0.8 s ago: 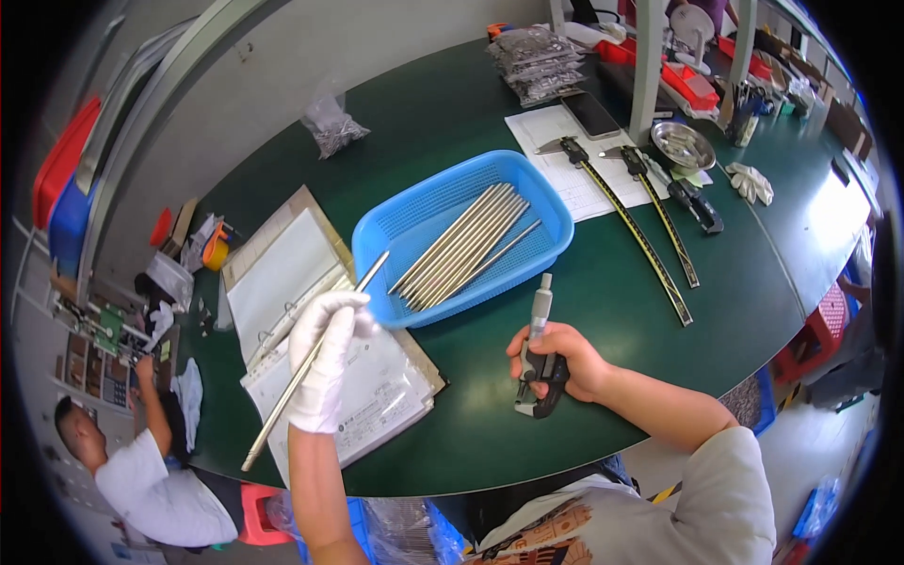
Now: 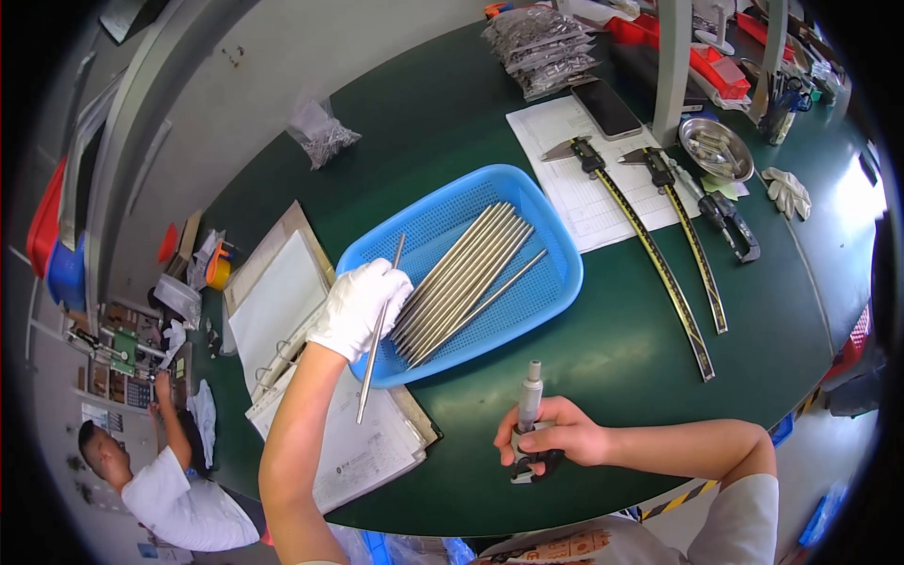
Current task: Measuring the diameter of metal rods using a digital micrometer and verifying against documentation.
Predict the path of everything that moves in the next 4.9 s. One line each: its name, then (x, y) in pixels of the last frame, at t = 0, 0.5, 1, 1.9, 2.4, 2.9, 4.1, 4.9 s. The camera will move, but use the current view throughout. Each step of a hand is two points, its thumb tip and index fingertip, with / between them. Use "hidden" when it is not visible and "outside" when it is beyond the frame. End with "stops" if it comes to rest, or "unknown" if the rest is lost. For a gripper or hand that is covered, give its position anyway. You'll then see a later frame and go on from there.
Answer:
digital micrometer: (528, 432) (527, 433) (522, 431) (524, 431) (544, 425) (538, 415) (536, 422) (536, 422)
long steel rod: (379, 328) (421, 300) (430, 292) (435, 263) stops
long steel rod: (480, 309) (480, 309) (480, 309) (494, 299) (310, 405) (396, 441) (403, 446) (405, 447)
left hand: (402, 286)/(399, 287) (437, 273)/(442, 268) (457, 256)/(467, 249) (487, 317)/(466, 316) (322, 378)/(336, 389) (360, 415)/(385, 427) (372, 427)/(390, 438) (372, 427)/(392, 441)
right hand: (522, 444)/(503, 444) (521, 446)/(500, 445) (513, 445)/(495, 444) (515, 442)/(498, 442) (555, 395)/(520, 423) (566, 359)/(510, 412) (561, 370)/(508, 423) (564, 366)/(505, 427)

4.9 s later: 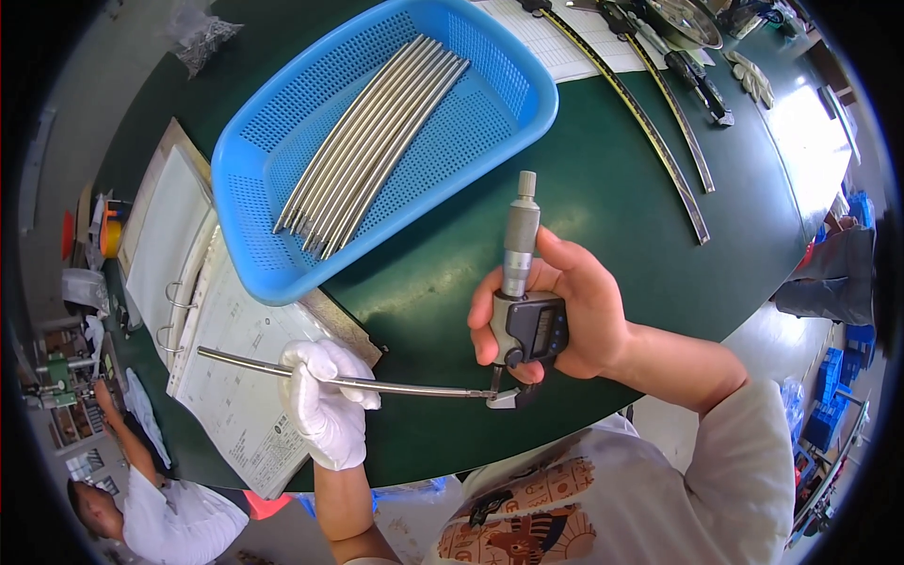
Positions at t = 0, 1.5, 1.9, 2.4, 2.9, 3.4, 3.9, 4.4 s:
right hand: (545, 222)/(476, 321) (538, 222)/(471, 319) (538, 228)/(471, 317) (531, 231)/(472, 323) stops

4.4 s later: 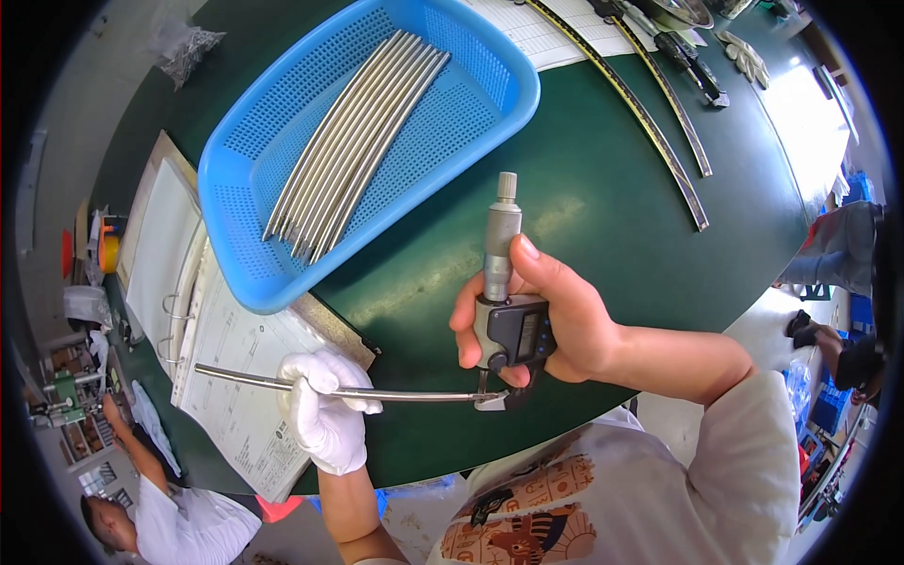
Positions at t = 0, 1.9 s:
long steel rod: (339, 391) (393, 402)
left hand: (298, 378)/(324, 385) (493, 388)/(519, 391)

